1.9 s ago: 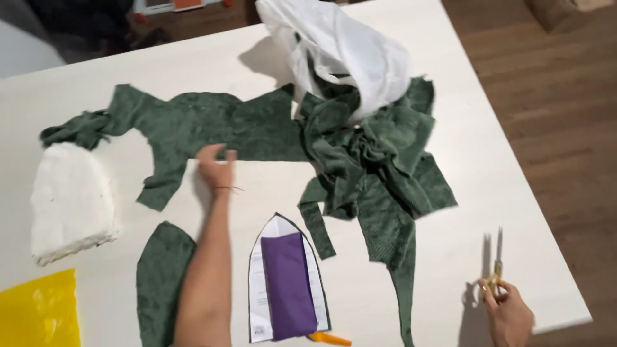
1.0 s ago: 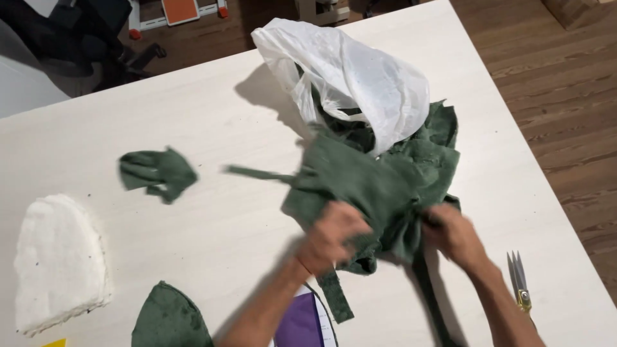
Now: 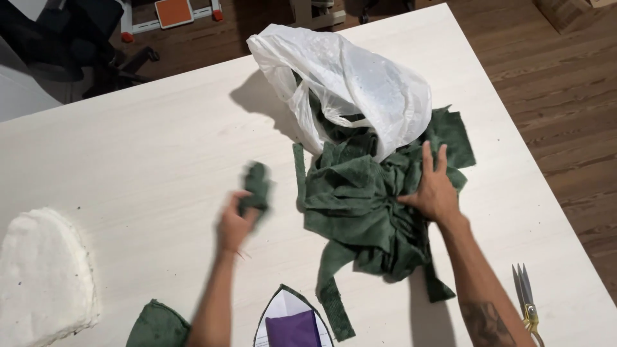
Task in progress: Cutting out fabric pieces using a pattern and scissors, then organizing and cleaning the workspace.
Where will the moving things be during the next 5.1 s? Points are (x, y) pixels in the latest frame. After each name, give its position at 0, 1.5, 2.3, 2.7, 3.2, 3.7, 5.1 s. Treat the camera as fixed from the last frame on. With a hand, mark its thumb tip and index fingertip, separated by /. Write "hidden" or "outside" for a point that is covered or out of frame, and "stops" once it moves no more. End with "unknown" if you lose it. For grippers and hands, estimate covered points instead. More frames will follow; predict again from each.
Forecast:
large pile of green fabric offcuts: (376, 202) (319, 216) (370, 179) (370, 190) (369, 206) (369, 186) (350, 196)
white plastic bag: (347, 85) (357, 84) (401, 126) (375, 130) (382, 125) (378, 124) (384, 164)
tiny green fabric scrap: hidden hidden hidden hidden hidden (381, 247) (394, 285)
left hand: (257, 208)/(249, 196) (293, 223)/(287, 212) (346, 144)/(345, 127) (375, 156)/(372, 130) (353, 190)/(351, 152) (340, 215)/(343, 215) (340, 308)/(343, 297)
right hand: (398, 203)/(429, 140) (359, 124)/(353, 111) (354, 226)/(357, 220) (410, 257)/(404, 267) (389, 224)/(394, 196) (366, 183)/(376, 164) (393, 290)/(391, 283)

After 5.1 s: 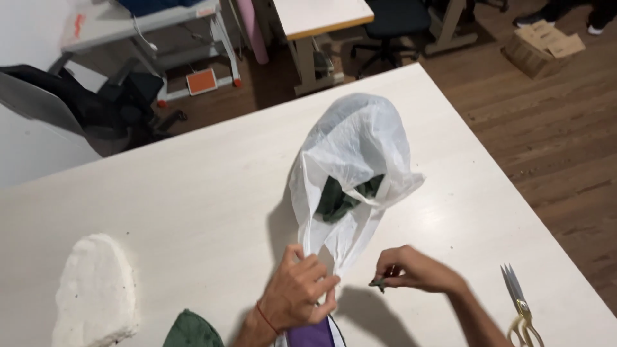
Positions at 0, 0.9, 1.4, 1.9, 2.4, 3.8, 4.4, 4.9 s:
white plastic bag: (355, 164) (345, 162) (361, 191) (382, 174) (450, 261) (446, 340) outside outside
left hand: (331, 289)/(333, 280) (317, 307)/(323, 284) (381, 140)/(388, 92) (380, 156)/(285, 95) (445, 193)/(425, 161) outside outside outside
right hand: (382, 285)/(380, 280) (387, 214)/(391, 211) (355, 103)/(356, 97) (478, 45)/outside outside outside/(494, 295) outside/(509, 312) outside/(541, 334)

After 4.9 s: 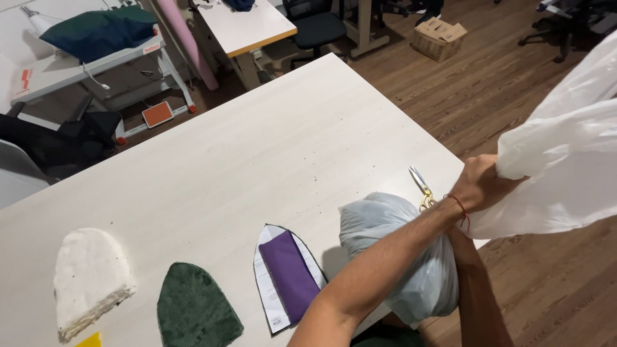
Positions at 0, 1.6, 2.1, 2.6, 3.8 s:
white plastic bag: (400, 251) hidden hidden hidden (376, 229)
purple pouch with orange tab: (287, 275) (287, 275) (284, 265) (254, 260) (208, 184)
left hand: (528, 176)/(523, 168) (310, 270)/(291, 262) (298, 267)/(262, 251) (267, 258)/(249, 246) (228, 192)/(211, 180)

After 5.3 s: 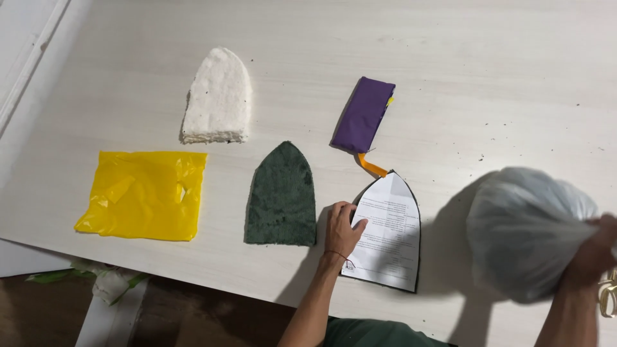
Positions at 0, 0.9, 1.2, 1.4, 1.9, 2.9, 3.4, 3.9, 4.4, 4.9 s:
white plastic bag: (530, 234) (528, 204) stops
printed paper pattern: (386, 234) (391, 239) (436, 242) (439, 257) (441, 272) (379, 238) (379, 238) (379, 238) (379, 238) (391, 246)
arch-shaped green fabric piece: hidden hidden (389, 216) (389, 216) (375, 231) (281, 220) (273, 196) (274, 191) (277, 190) (270, 198)
left hand: (365, 222)/(354, 210) (360, 226)/(353, 223) (401, 241)/(395, 240) (407, 243)/(399, 241) (355, 219)/(346, 214) (260, 232)/(265, 202) (248, 191)/(247, 165) (259, 188)/(253, 164) (301, 222)/(297, 183) (332, 211)/(331, 182)
right hand: (583, 235)/(598, 229) (539, 306)/(541, 309) (445, 271)/(447, 250) (445, 261)/(441, 253) (468, 276)/(502, 270) (301, 195)/(309, 185) (282, 157)/(292, 147) (281, 148)/(292, 132) (336, 210)/(347, 194) (373, 262)/(394, 245)

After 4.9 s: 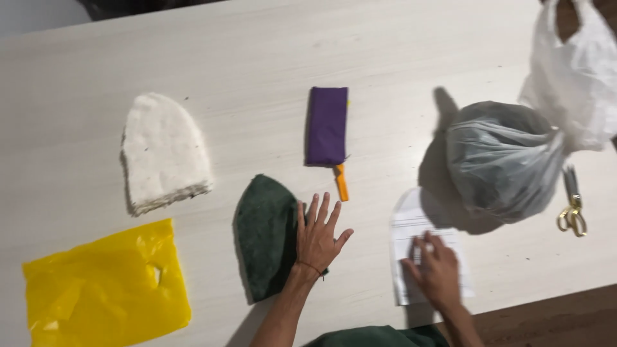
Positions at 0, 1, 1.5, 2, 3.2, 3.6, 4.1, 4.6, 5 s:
white plastic bag: (508, 160) (480, 171) (497, 190) (500, 192) outside outside outside outside outside
printed paper pattern: (426, 246) (386, 237) stops
left hand: (354, 232)/(338, 202) (607, 167)/(564, 107) (605, 174)/(568, 141) (552, 182)/(563, 168) unknown
right hand: (403, 263)/(416, 240) (582, 142)/(569, 127) (563, 119)/(564, 116) (577, 104)/(581, 111) outside/(521, 339) outside outside outside outside

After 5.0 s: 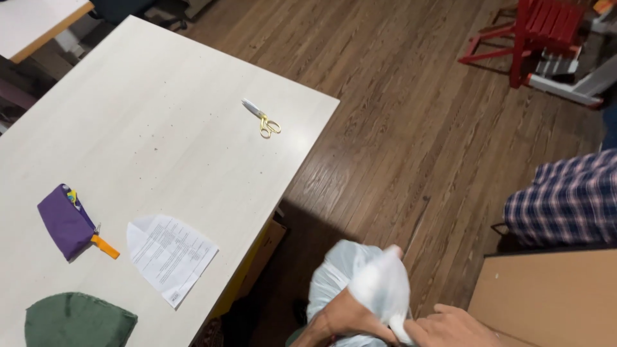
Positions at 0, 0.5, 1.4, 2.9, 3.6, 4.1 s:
white plastic bag: (357, 289) (359, 300) (348, 303) (337, 292) (400, 222) (419, 148)
left hand: (397, 326)/(392, 268) (382, 321)/(388, 297) (369, 333)/(367, 324) (353, 293)/(344, 278) (422, 220)/(411, 196) (433, 144)/(432, 134)
right hand: (418, 336)/(408, 315) (378, 287)/(359, 244) (372, 316)/(364, 301) (363, 282)/(361, 269) (429, 223)/(438, 220) (442, 158)/(442, 151)

